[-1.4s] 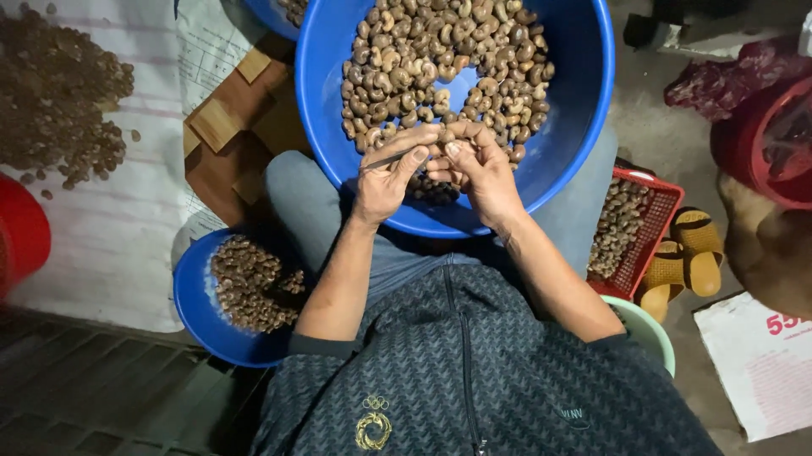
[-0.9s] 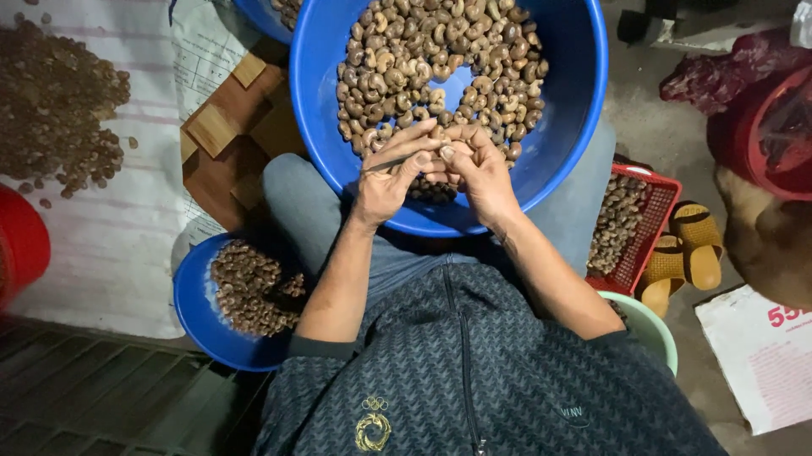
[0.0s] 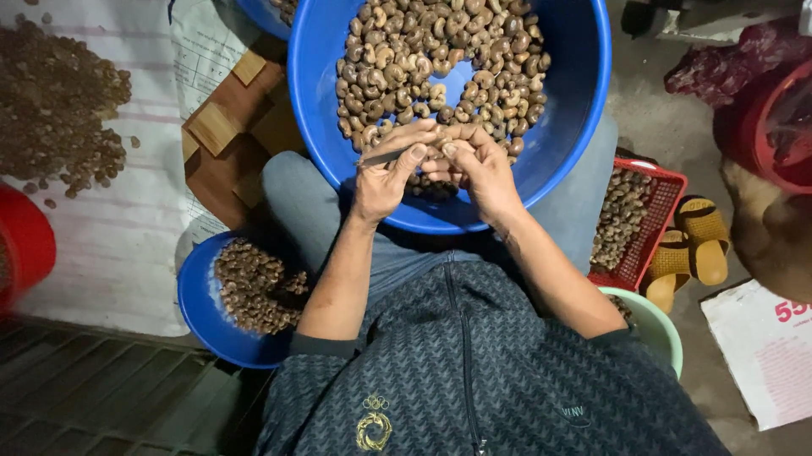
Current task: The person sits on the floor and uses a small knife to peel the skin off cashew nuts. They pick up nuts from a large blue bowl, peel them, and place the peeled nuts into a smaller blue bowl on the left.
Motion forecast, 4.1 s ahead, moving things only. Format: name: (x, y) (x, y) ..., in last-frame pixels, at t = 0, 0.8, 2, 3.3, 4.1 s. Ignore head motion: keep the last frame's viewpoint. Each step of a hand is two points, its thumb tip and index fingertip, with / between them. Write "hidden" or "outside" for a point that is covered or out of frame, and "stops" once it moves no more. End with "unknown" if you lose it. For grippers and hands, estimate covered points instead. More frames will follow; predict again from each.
small knife: (384, 157) (383, 158) (387, 156) (392, 158) (374, 141)
left hand: (423, 145)/(433, 133) (423, 146)/(432, 131) (422, 145)/(433, 134) (430, 148)/(439, 135) (403, 130)/(409, 117)
right hand: (452, 147)/(448, 135) (462, 147)/(448, 136) (452, 146)/(453, 128) (452, 148)/(446, 129) (617, 242)/(625, 240)

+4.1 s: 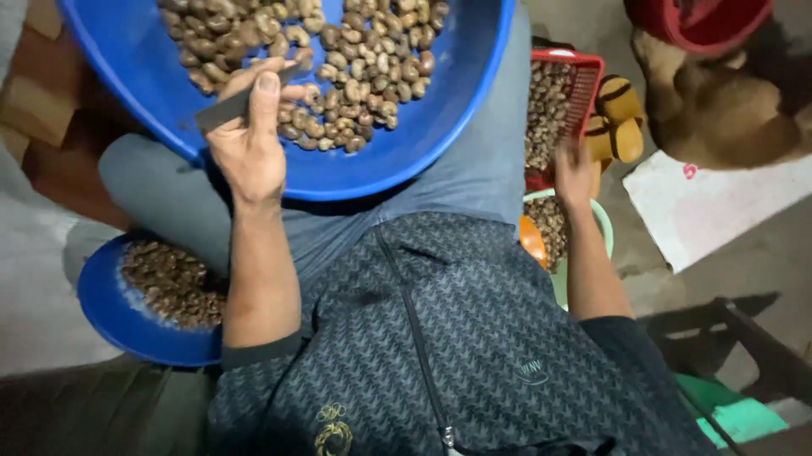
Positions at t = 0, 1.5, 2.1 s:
small knife: (236, 106) (90, 101) (254, 131)
left hand: (270, 83)/(274, 61) (107, 69)/(107, 43) (295, 105)/(309, 84)
right hand: (560, 149)/(569, 144) (256, 117)/(233, 101) (341, 94)/(344, 71)

